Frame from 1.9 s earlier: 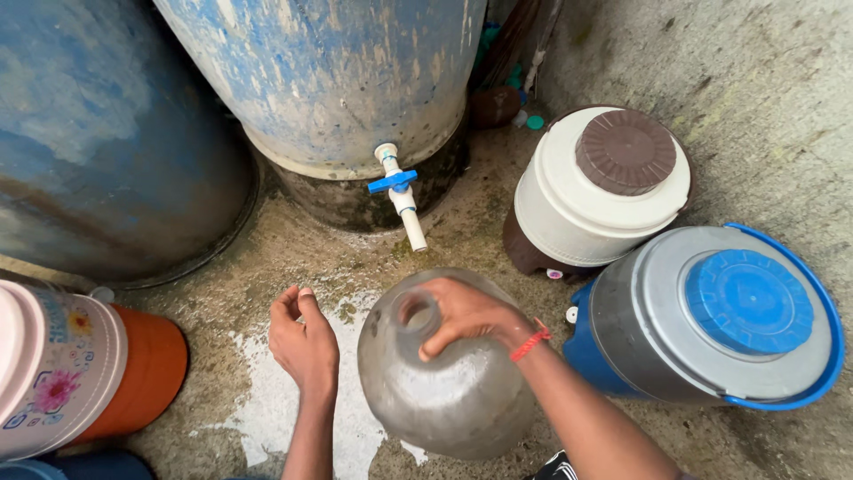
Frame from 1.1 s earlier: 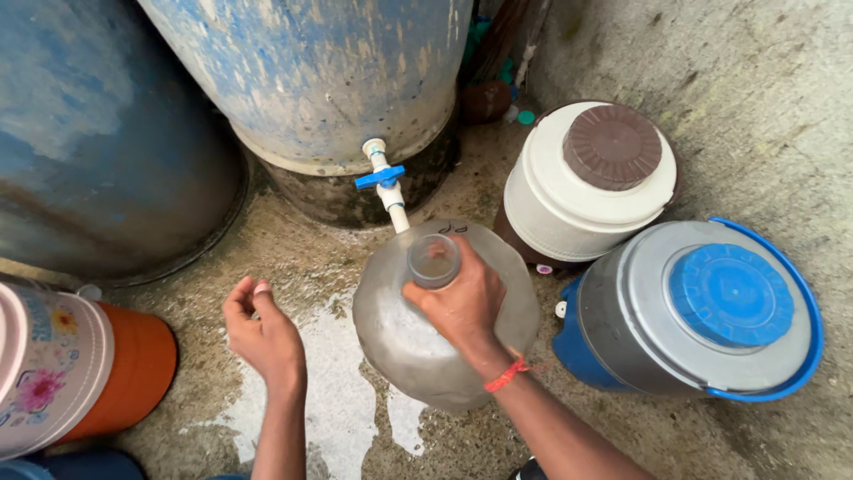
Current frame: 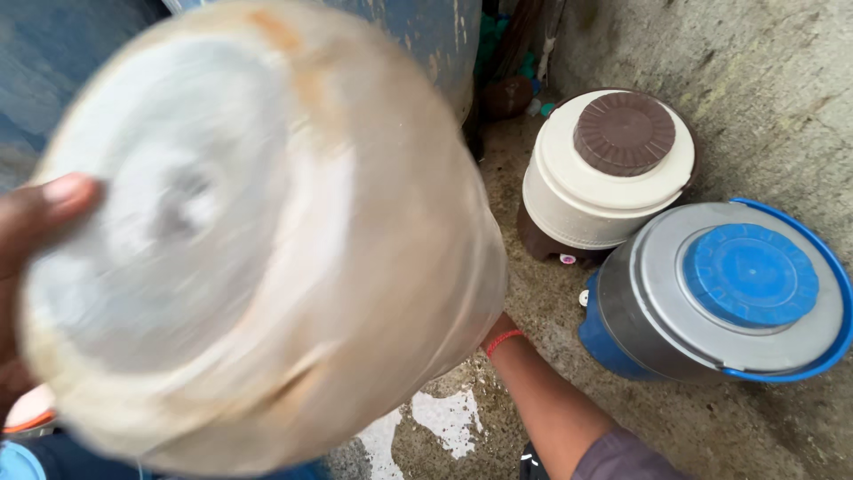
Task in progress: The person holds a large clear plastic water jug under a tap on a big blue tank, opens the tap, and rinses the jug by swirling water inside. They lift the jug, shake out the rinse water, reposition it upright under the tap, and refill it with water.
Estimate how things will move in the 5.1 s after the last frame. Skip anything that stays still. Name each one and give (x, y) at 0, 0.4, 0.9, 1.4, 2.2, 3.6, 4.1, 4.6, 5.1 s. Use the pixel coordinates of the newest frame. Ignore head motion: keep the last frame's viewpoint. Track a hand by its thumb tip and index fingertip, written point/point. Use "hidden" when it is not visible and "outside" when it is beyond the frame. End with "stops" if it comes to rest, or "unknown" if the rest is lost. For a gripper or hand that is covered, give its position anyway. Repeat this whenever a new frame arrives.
large clear plastic water jug: (267, 240) (371, 248) (406, 291) (413, 296) (441, 295) (443, 307) (412, 319) (413, 299) (411, 290)
left hand: (75, 224)/(136, 215) (252, 221)/(258, 234) (357, 287)/(320, 287) (375, 286)/(360, 249) (423, 259)/(380, 222) (401, 257)/(371, 238) (381, 280)/(354, 245) (358, 313)/(317, 303) (349, 302)/(320, 287)
right hand: (455, 264)/(430, 272) (499, 280)/(478, 302) (491, 241)/(481, 260) (406, 310)/(399, 262) (432, 256)/(426, 209) (437, 294)/(438, 245) (398, 317)/(395, 268) (424, 287)/(425, 239) (385, 331)/(381, 291)

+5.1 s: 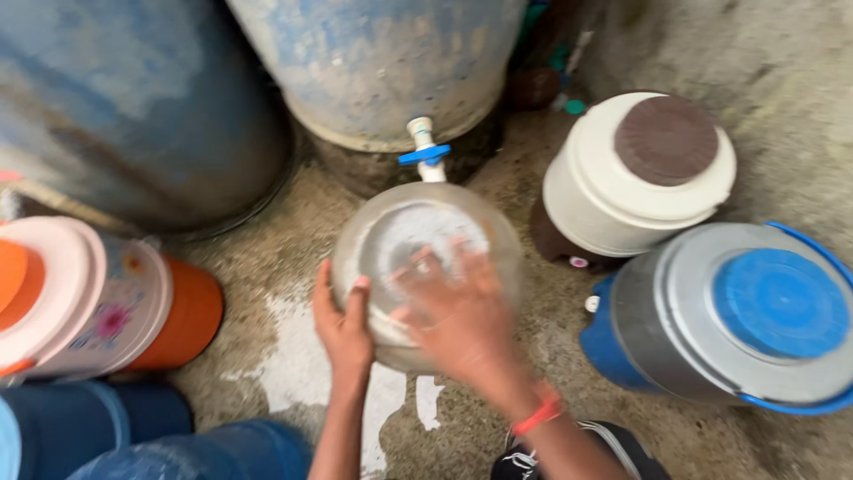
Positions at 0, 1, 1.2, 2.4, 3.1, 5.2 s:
large clear plastic water jug: (426, 277) (457, 277) (462, 275) (445, 275) (495, 286) (471, 289)
left hand: (359, 282)/(328, 262) (406, 286)/(360, 243) (410, 282)/(360, 240) (384, 281)/(349, 235) (448, 291)/(401, 243) (432, 259)/(385, 224)
right hand: (399, 318)/(398, 275) (484, 271)/(492, 223) (484, 270)/(505, 223) (368, 364)/(379, 303) (464, 281)/(496, 235) (503, 248)/(512, 216)

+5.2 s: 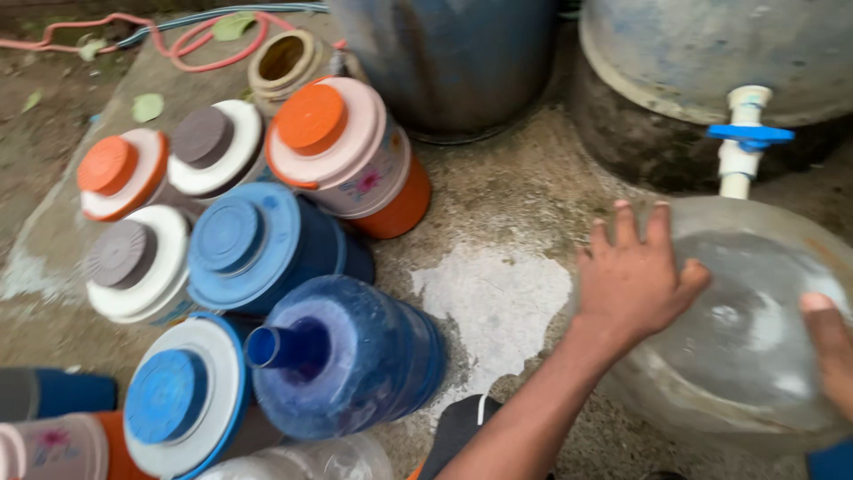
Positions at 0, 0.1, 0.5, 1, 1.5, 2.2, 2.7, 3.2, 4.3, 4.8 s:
large clear plastic water jug: (720, 320) (722, 324) (694, 306) (656, 279) (613, 286) (648, 306) (705, 329) (752, 329) (689, 306) (655, 321)
left hand: (696, 264)/(654, 202) (702, 264)/(660, 199) (689, 248)/(686, 184) (656, 265)/(657, 199) (579, 218)/(538, 167) (601, 220)/(542, 197) (684, 281)/(694, 219) (702, 267)/(633, 218) (636, 242)/(610, 203) (618, 252)/(587, 218)
right hand: (795, 296)/(837, 264) (802, 297)/(847, 266) (740, 302)/(792, 251) (680, 310)/(792, 284) (614, 319)/(654, 254) (734, 303)/(798, 247) (716, 289)/(816, 258) (826, 287)/outside (607, 334)/(628, 285) (720, 302)/(831, 268)

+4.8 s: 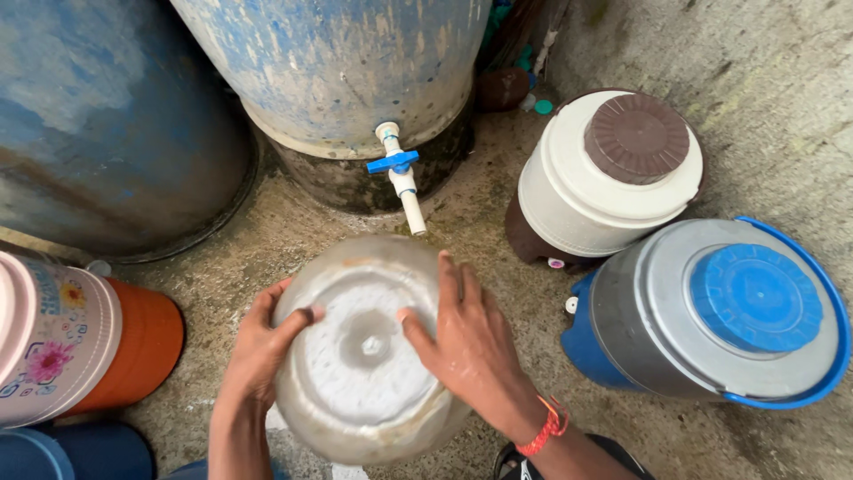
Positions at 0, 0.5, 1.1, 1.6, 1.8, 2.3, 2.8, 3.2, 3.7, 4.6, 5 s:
large clear plastic water jug: (380, 349) (374, 353) (375, 343) (376, 344) (376, 344) (376, 346) (376, 346) (393, 340) (363, 318) (326, 284) (382, 357)
left hand: (325, 309)/(300, 283) (324, 297)/(277, 286) (330, 298)/(286, 289) (332, 300)/(289, 290) (332, 301)/(289, 291) (328, 301)/(288, 290) (331, 301)/(288, 288) (339, 284)/(289, 268) (395, 285)/(377, 236) (239, 310)/(203, 293) (276, 284)/(288, 289)
right hand: (402, 313)/(450, 250) (463, 219)/(450, 216) (367, 173)/(423, 150) (384, 166)/(429, 150) (384, 172)/(423, 140) (431, 239)/(424, 247) (427, 246)/(427, 244) (431, 207)/(420, 220) (417, 309)/(405, 270) (404, 272)/(417, 236) (432, 258)/(457, 239)

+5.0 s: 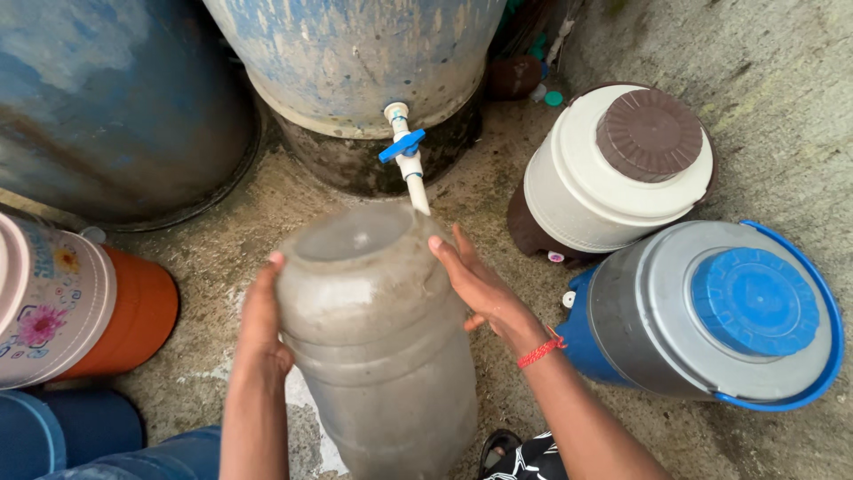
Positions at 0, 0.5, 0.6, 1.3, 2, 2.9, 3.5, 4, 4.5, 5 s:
large clear plastic water jug: (380, 340) (427, 340) (433, 335) (431, 331) (403, 343) (414, 331) (426, 332) (442, 325) (419, 331) (439, 324)
left hand: (277, 260)/(287, 267) (376, 232)/(355, 241) (388, 227)/(367, 227) (443, 253)/(429, 245) (344, 235)/(303, 255) (307, 241)/(327, 255) (283, 264)/(304, 277) (307, 270)/(320, 285) (314, 295)/(328, 310) (392, 268)/(382, 288)
right hand: (437, 243)/(461, 227) (474, 236)/(498, 244) (467, 232)/(494, 227) (434, 282)/(439, 269) (389, 307)/(393, 300) (439, 261)/(458, 251) (455, 253)/(470, 261) (475, 246)/(488, 262) (479, 251)/(494, 267) (425, 263)/(445, 233)

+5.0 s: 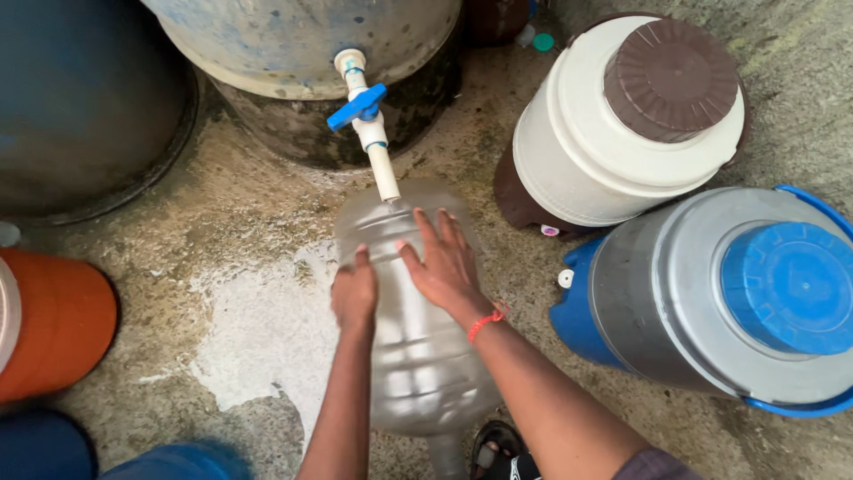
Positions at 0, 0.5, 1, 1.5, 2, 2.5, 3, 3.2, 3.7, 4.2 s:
large clear plastic water jug: (418, 313) (400, 330) (426, 337) (397, 334) (383, 303) (404, 295) (401, 288) (401, 287) (399, 328) (424, 328)
left hand: (360, 251)/(353, 273) (324, 232)/(301, 225) (370, 231)/(357, 236) (348, 288)/(324, 267) (379, 317)/(358, 285) (402, 330)/(387, 288) (402, 330)/(386, 285) (401, 330)/(387, 284) (365, 300)/(342, 281) (356, 239)/(367, 247)
right hand: (396, 246)/(419, 208) (326, 328)/(337, 302) (398, 260)/(431, 224) (365, 288)/(371, 245) (377, 290)/(378, 251) (412, 264)/(447, 228) (411, 265)/(442, 231) (410, 264)/(442, 231) (372, 295)/(383, 253) (471, 235)/(475, 243)

